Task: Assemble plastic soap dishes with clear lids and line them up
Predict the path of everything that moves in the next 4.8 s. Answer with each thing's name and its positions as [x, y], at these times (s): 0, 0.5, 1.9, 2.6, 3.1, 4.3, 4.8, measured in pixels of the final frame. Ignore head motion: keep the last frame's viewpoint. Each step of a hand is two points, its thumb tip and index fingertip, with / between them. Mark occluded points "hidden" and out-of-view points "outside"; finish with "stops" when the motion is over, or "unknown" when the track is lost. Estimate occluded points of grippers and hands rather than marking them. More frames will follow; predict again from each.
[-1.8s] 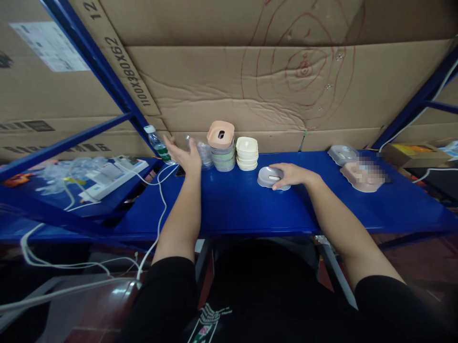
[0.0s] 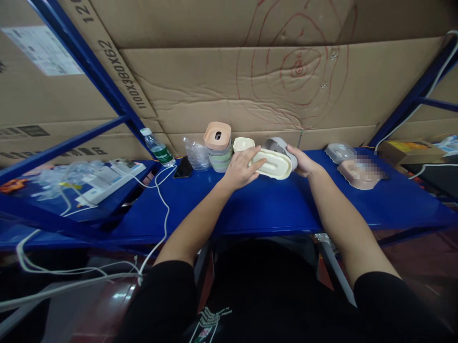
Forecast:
lavender soap dish base: [281, 152] [288, 146] [279, 150] [272, 176] [260, 177] [241, 183] [221, 178]
cream drain insert: [272, 164] [251, 143] [245, 142] stops
left hand: [257, 170]/[265, 159] [252, 150]/[248, 148] [267, 166]/[267, 156] [270, 188]/[273, 168] [261, 185]/[259, 170] [253, 195]/[258, 171] [275, 201]/[273, 178]
right hand: [283, 146]/[273, 155] [293, 136]/[279, 144] [284, 139]/[269, 149] [268, 158]/[264, 168] [261, 167]/[258, 170] [314, 138]/[321, 134] [337, 142]/[342, 145]

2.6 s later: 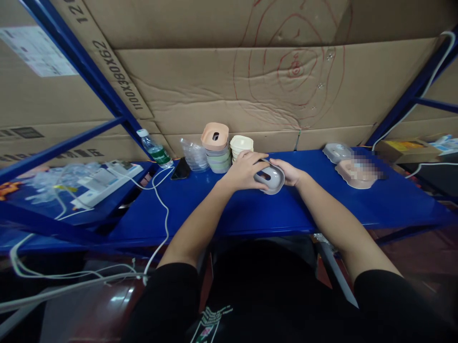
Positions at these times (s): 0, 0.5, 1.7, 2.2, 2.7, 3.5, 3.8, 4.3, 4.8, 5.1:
lavender soap dish base: [269, 177] [257, 179] [239, 184] [219, 180] stops
pink soap dish base: [356, 175] [356, 175] [356, 175] [360, 175] [329, 173] [286, 171] [286, 171] [279, 175] stops
clear plastic lid: [359, 169] [359, 169] [359, 169] [360, 167] [331, 166] [286, 164] [286, 165] [278, 158] [273, 154] [272, 153]
left hand: [268, 188]/[271, 168] [259, 186]/[257, 171] [251, 195]/[257, 172] [273, 202]/[271, 179] [264, 189]/[263, 174] [265, 184]/[265, 177] [266, 183]/[267, 173] [268, 179]/[265, 155] [268, 175]/[264, 149] [267, 178]/[268, 153]
right hand: [266, 158]/[262, 168] [259, 168]/[256, 171] [312, 139]/[319, 134] [335, 142]/[339, 145] unknown

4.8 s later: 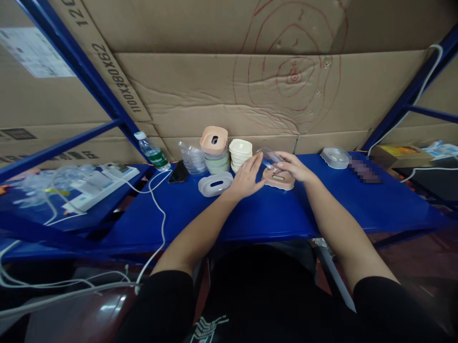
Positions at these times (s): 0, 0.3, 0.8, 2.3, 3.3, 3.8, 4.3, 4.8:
clear plastic lid: [273, 159] [271, 158] [266, 160] [265, 152] [209, 147] [186, 145] [193, 146] [193, 146]
left hand: [266, 179]/[263, 153] [266, 182]/[266, 157] [265, 181]/[266, 162] [261, 172]/[265, 163] unknown
right hand: [275, 164]/[268, 155] [275, 157]/[265, 150] [271, 154]/[263, 151] [266, 156]/[268, 144] [262, 174]/[261, 161] [263, 176]/[261, 162] [271, 190]/[270, 172] [268, 177]/[261, 164]

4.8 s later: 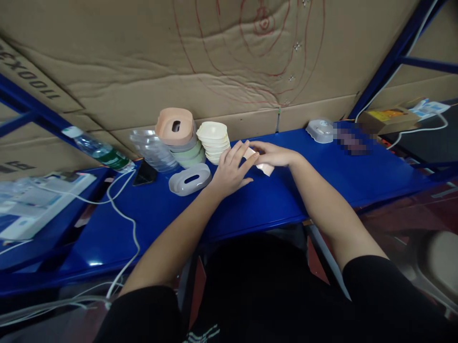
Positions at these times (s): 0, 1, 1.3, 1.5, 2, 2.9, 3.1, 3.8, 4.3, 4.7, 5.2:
pink soap dish base: [258, 160] [271, 123] [257, 135] [243, 144] [207, 164] [173, 182] stops
cream drain insert: hidden [252, 175] [250, 179] [250, 179] [248, 179] [235, 166] [234, 159] [215, 128] stops
gray soap dish base: [321, 133] [321, 133] [321, 133] [321, 133] [321, 133] [321, 133] [321, 133] [318, 132] [312, 134] [312, 134] [296, 139]
clear plastic lid: [321, 128] [321, 128] [321, 128] [321, 128] [321, 128] [321, 128] [321, 128] [318, 126] [312, 128] [312, 128] [296, 133]
left hand: [252, 178]/[257, 155] [248, 192]/[246, 162] [251, 173]/[242, 149] [243, 164]/[236, 151] [216, 170]/[208, 173] [226, 170]/[236, 162] [226, 161]/[234, 158] [207, 137]/[216, 131] [212, 138]/[214, 132] [223, 139]/[217, 133] [225, 140]/[220, 134]
right hand: [248, 163]/[240, 149] [264, 115]/[252, 118] [256, 132]/[248, 119] [236, 160]/[241, 123] [233, 182]/[227, 157] [246, 174]/[245, 173] [250, 161]/[246, 158] [302, 136]/[311, 127] [293, 139]/[300, 130] [296, 138]/[304, 128] [291, 141]/[297, 133]

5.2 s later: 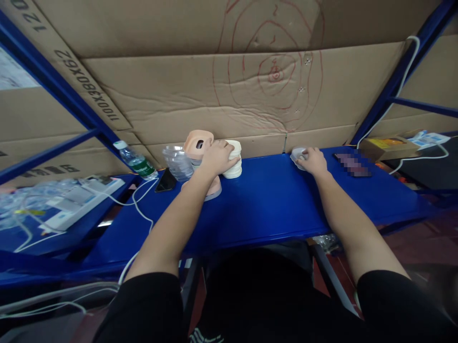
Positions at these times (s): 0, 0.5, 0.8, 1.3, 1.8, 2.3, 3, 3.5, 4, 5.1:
gray soap dish base: [301, 160] [267, 176] [263, 176] [266, 174] [270, 173] [266, 193] [263, 195] [263, 195] [263, 195] [258, 193]
clear plastic lid: [301, 154] [267, 170] [262, 171] [267, 165] [272, 160] [276, 155] [265, 170] [161, 120] [171, 149] [174, 150]
cream drain insert: hidden hidden hidden [267, 183] [270, 182] [266, 185] [263, 186] [263, 186] [263, 186] [257, 187]
left hand: [238, 158]/[234, 152] [257, 182]/[258, 173] [256, 190]/[259, 178] [253, 190]/[261, 169] [256, 193]/[266, 174] [259, 201]/[260, 175] [252, 183]/[251, 181] [161, 131]/[152, 129] [170, 150]/[164, 136] [255, 198]/[253, 180]
right hand: [297, 161]/[302, 154] [275, 181]/[268, 168] [266, 189]/[260, 168] [267, 172]/[261, 172] [268, 163]/[262, 174] [293, 142]/[276, 154] [279, 143]/[262, 161] [268, 159]/[268, 154] [266, 169]/[266, 155] [263, 201]/[251, 181]

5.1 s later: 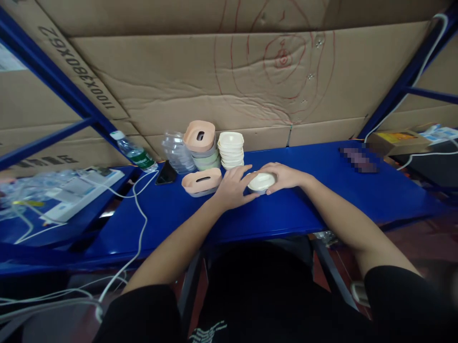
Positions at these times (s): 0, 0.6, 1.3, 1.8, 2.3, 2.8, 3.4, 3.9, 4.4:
gray soap dish base: [262, 188] [261, 185] [258, 182] [214, 166] [206, 174] [204, 174] stops
cream drain insert: [261, 181] [261, 173] [266, 158] [272, 155] [271, 162] [270, 164] [260, 165] [257, 163] [256, 160]
left hand: [259, 193]/[258, 174] [260, 196]/[249, 160] [254, 194]/[252, 169] [210, 173]/[197, 168] [204, 185]/[187, 180] [206, 182]/[195, 177] [207, 177]/[198, 168] [200, 159]/[191, 151] [262, 203]/[263, 187]
right hand: [267, 196]/[255, 175] [267, 183]/[257, 168] [270, 168]/[264, 158] [270, 164]/[272, 153] [270, 173]/[271, 157] [276, 175]/[271, 163] [264, 180]/[263, 166] [265, 175]/[262, 169] [272, 167]/[276, 152]

